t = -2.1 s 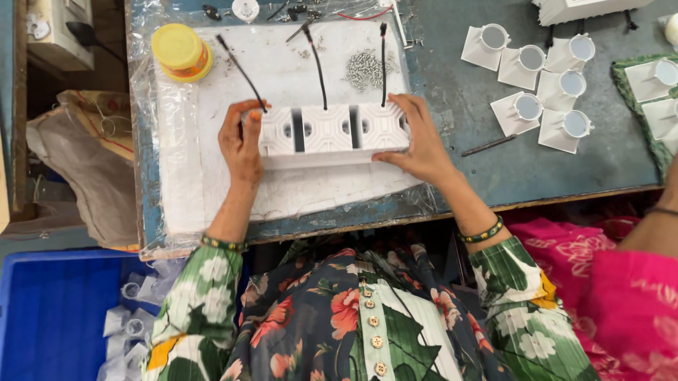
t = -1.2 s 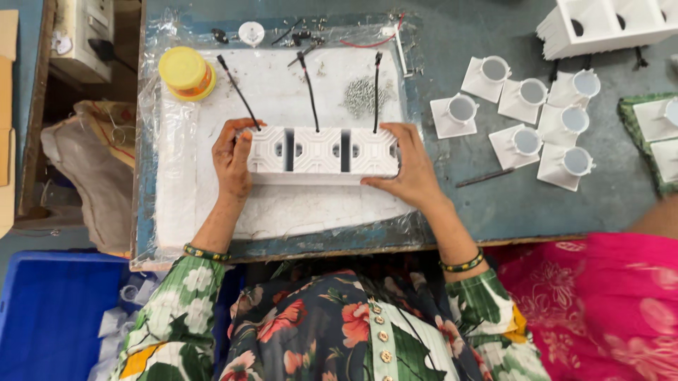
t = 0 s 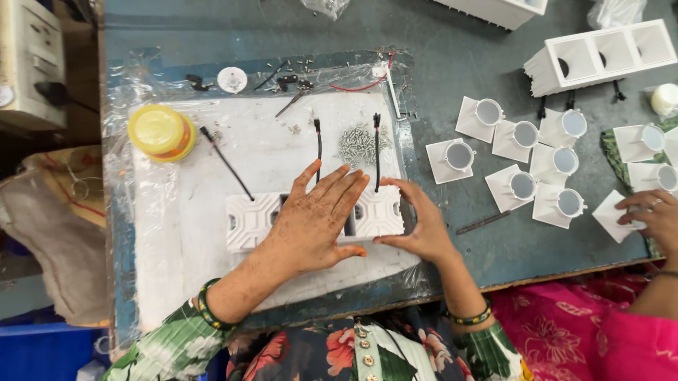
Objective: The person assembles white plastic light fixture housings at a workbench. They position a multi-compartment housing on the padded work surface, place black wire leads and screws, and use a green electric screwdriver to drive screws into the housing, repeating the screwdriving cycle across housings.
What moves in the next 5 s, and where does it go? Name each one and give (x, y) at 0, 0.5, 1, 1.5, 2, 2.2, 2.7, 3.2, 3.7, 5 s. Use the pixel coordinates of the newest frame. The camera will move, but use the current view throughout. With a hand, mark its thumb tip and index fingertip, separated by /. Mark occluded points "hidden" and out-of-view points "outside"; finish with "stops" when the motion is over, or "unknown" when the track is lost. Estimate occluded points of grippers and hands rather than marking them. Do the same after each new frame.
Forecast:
white three-compartment light housing with black leads: (315, 219) (306, 237) (305, 235) (304, 231) (306, 230) (305, 232) (301, 238) (301, 239) (323, 228) (327, 210)
left hand: (363, 254)/(364, 176) (344, 271)/(353, 201) (341, 272)/(352, 200) (331, 290)/(335, 213) (258, 271)/(273, 198) (259, 272)/(274, 199) (254, 280)/(273, 204) (259, 279)/(272, 210) (288, 264)/(289, 195) (381, 241)/(382, 182)
right hand: (374, 241)/(387, 180) (373, 257)/(387, 199) (368, 256)/(383, 200) (368, 260)/(381, 197) (367, 256)/(384, 196) (369, 256)/(382, 198) (365, 260)/(381, 206) (363, 260)/(381, 209) (382, 253)/(398, 201) (594, 146)/(567, 77)

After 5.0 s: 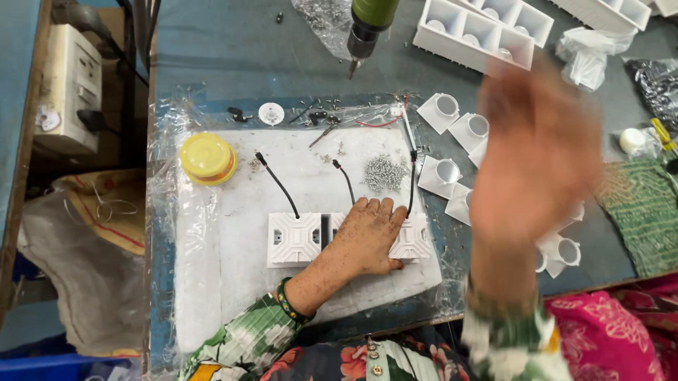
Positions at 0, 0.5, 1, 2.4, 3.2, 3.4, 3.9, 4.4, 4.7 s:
white three-compartment light housing with black leads: (347, 239) (347, 242) (345, 242) (350, 251) (352, 251) (350, 249) (341, 248) (333, 251) (331, 248)
green electric screwdriver: (373, 13) hidden hidden (487, 161) (526, 142) (545, 125) (624, 209) (622, 239) (599, 245)
left hand: (400, 268)/(399, 212) (408, 261)/(404, 206) (387, 240)/(376, 196) (401, 272)/(407, 218) (402, 275)/(407, 218) (408, 274)/(409, 208) (403, 277)/(420, 207) (396, 277)/(397, 203) (392, 278)/(397, 204)

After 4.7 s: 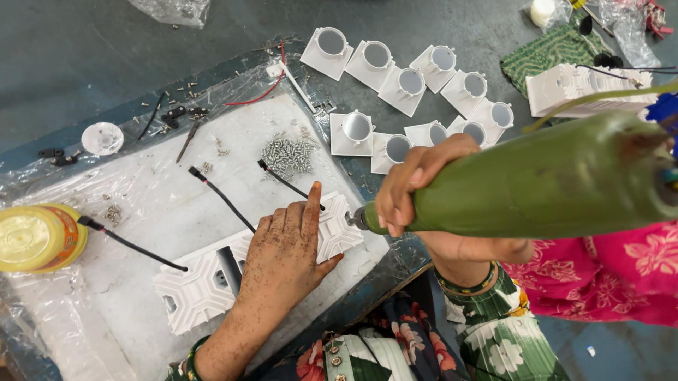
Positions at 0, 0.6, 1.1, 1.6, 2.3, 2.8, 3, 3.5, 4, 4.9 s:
white three-compartment light housing with black leads: (258, 261) (256, 261) (255, 261) (255, 261) (254, 260) (254, 260) (255, 260) (260, 260) (266, 256) (269, 249)
green electric screwdriver: (519, 185) (485, 197) (471, 192) (507, 196) (485, 205) (489, 207) (499, 201) (555, 163) (541, 156) (535, 155)
left hand: (339, 259)/(312, 184) (333, 261)/(307, 184) (332, 261)/(306, 185) (331, 261)/(307, 182) (332, 259)/(305, 184) (333, 259)/(305, 186) (331, 259)/(307, 185) (335, 234)/(332, 207) (337, 223)/(329, 214) (342, 222)/(329, 213)
right hand: (543, 248)/(430, 180) (491, 250)/(398, 186) (486, 249)/(392, 183) (512, 253)/(409, 184) (503, 263)/(399, 193) (503, 262)/(401, 195) (515, 262)/(408, 191) (580, 248)/(436, 165) (604, 236)/(445, 155) (590, 226)/(446, 156)

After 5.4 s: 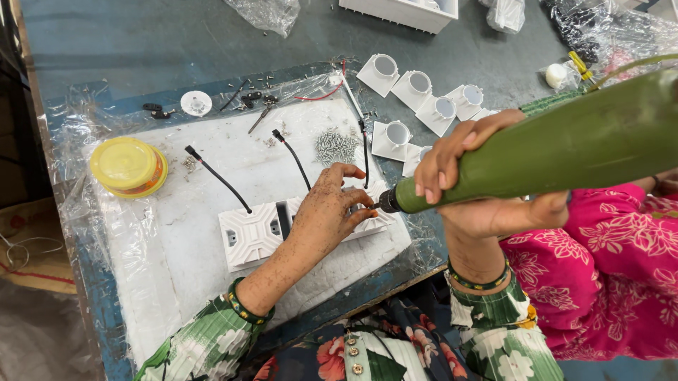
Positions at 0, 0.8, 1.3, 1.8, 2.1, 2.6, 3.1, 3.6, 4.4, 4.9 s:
green electric screwdriver: (556, 143) (548, 143) (561, 144) (558, 170) (542, 172) (527, 181) (506, 174) (483, 177) (474, 120) (464, 124)
left hand: (374, 217)/(367, 207) (372, 219)/(367, 206) (372, 244)/(370, 180) (359, 248)/(357, 179) (357, 248)/(356, 182) (354, 251)/(353, 183) (354, 251)/(353, 183) (353, 247)/(350, 183) (368, 244)/(352, 181) (368, 246)/(352, 183)
right hand: (581, 199)/(479, 146) (568, 203)/(469, 148) (581, 206)/(482, 149) (565, 219)/(473, 164) (547, 215)/(462, 164) (529, 222)/(452, 170) (512, 210)/(438, 164) (492, 214)/(422, 171) (492, 149)/(434, 118) (476, 153)/(428, 118)

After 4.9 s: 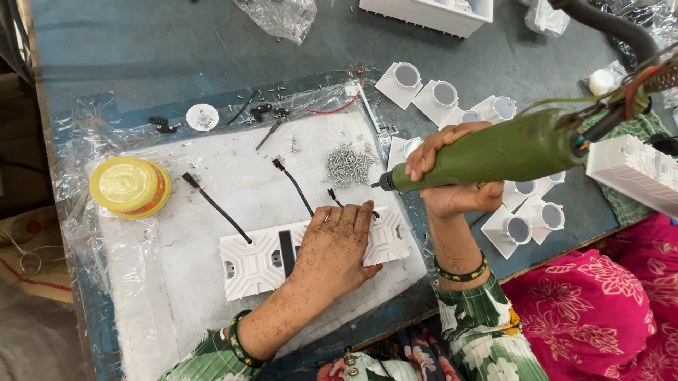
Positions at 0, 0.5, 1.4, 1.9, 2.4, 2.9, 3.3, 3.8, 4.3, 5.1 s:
green electric screwdriver: (493, 151) (494, 153) (584, 155) (567, 190) (544, 201) (537, 205) (518, 212) (543, 222) (527, 222) (532, 212)
left hand: (378, 271)/(364, 202) (379, 269)/(366, 201) (362, 275)/(361, 197) (356, 279)/(366, 200) stops
right hand: (505, 188)/(451, 141) (511, 190)/(455, 141) (652, 219)/(522, 144) (611, 254)/(490, 184) (568, 263)/(470, 191) (547, 270)/(455, 194) (531, 275)/(444, 201) (556, 289)/(459, 205) (530, 283)/(446, 204) (539, 281)/(447, 202)

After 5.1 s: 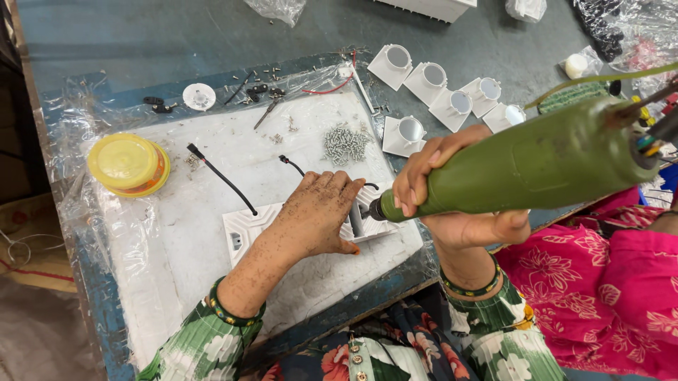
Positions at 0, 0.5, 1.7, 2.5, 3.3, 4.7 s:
white three-compartment light housing with black leads: (312, 231) (313, 231) (313, 233) (312, 232) (310, 234) (325, 224)
green electric screwdriver: (524, 162) (501, 159) (519, 158) (531, 169) (512, 178) (467, 98)
left hand: (353, 256)/(360, 181) (354, 259)/(362, 182) (354, 258)/(360, 181) (353, 258)/(360, 182) (355, 261)/(361, 184) (346, 196)/(339, 198)
right hand: (534, 220)/(444, 163) (512, 213)/(430, 163) (524, 212)/(440, 159) (536, 226)/(449, 168) (524, 230)/(436, 174) (485, 130)/(421, 102)

